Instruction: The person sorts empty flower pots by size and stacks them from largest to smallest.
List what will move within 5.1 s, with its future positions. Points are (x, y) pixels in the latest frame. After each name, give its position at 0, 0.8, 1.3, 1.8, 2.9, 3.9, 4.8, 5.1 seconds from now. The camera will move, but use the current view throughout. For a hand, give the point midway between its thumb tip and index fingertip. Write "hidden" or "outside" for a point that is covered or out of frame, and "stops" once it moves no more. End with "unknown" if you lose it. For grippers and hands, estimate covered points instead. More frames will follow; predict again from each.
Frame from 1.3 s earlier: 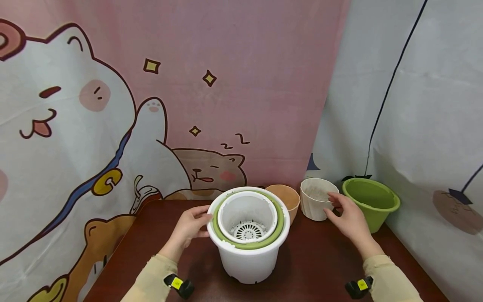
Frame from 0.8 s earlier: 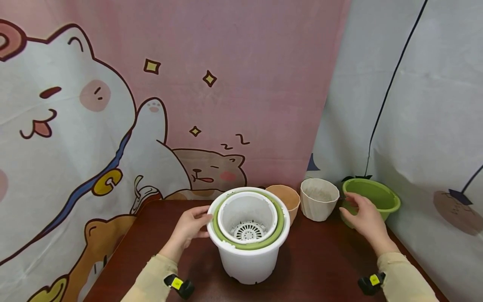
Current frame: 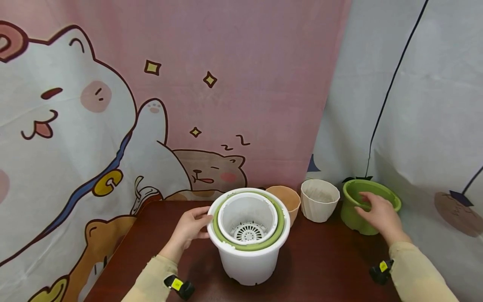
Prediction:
small green flower pot: (369, 205) (369, 205) (369, 206) (367, 208) (369, 215) (364, 194) (321, 177) (309, 175)
right hand: (363, 202) (362, 206) (364, 208) (369, 211) (382, 210) (380, 194) (343, 182) (331, 180)

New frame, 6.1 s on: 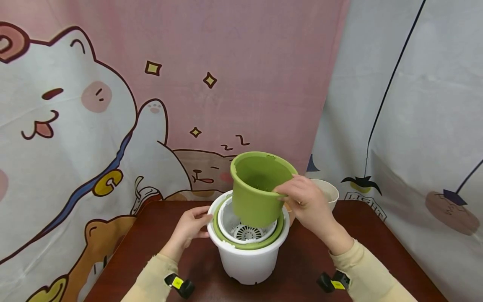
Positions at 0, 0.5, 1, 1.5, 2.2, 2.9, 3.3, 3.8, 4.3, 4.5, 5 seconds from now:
small green flower pot: (261, 188) (252, 192) (246, 201) (246, 207) (246, 211) (246, 213) stops
right hand: (286, 193) (274, 200) (266, 212) (264, 220) (262, 226) (266, 227) (265, 234) (269, 230) (284, 218) (288, 216) (296, 216)

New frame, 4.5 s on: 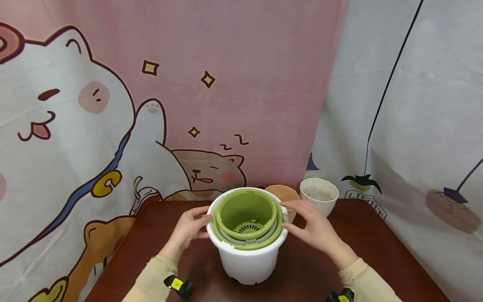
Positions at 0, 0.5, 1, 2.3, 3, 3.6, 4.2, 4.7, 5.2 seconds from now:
right hand: (287, 216) (296, 216) (304, 217) (317, 215) (321, 206) (318, 201) (317, 205) (320, 204) (323, 208)

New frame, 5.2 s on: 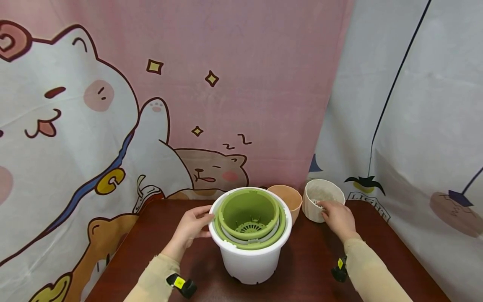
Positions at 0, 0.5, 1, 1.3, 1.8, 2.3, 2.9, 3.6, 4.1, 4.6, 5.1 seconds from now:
cream ribbed flower pot: (323, 200) (325, 201) (326, 204) (328, 206) (330, 210) (330, 213) (330, 212) (329, 207) (324, 199) (316, 189) (307, 182)
right hand: (326, 209) (328, 212) (334, 212) (337, 214) (342, 217) (346, 221) (350, 221) (351, 220) (347, 215) (342, 207) (333, 202)

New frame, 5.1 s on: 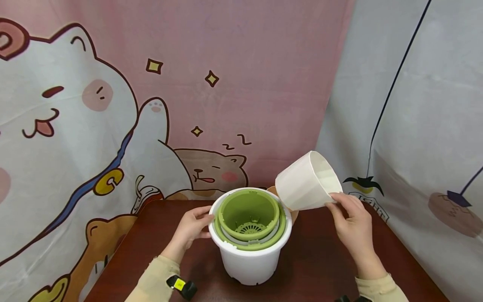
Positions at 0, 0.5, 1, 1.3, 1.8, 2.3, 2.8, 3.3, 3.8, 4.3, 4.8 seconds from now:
cream ribbed flower pot: (307, 183) (288, 180) (270, 186) (263, 192) (255, 199) (252, 205) (250, 210) stops
right hand: (333, 203) (314, 200) (295, 206) (287, 212) (278, 216) (272, 219) (268, 223) (267, 224) (265, 224) (264, 224) (269, 222)

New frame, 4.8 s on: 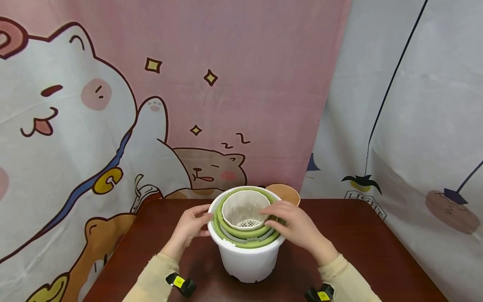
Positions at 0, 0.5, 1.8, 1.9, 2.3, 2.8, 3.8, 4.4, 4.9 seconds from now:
right hand: (268, 220) (277, 215) (303, 209) (304, 208) (303, 207) (297, 204) (292, 210) (291, 216) (293, 216)

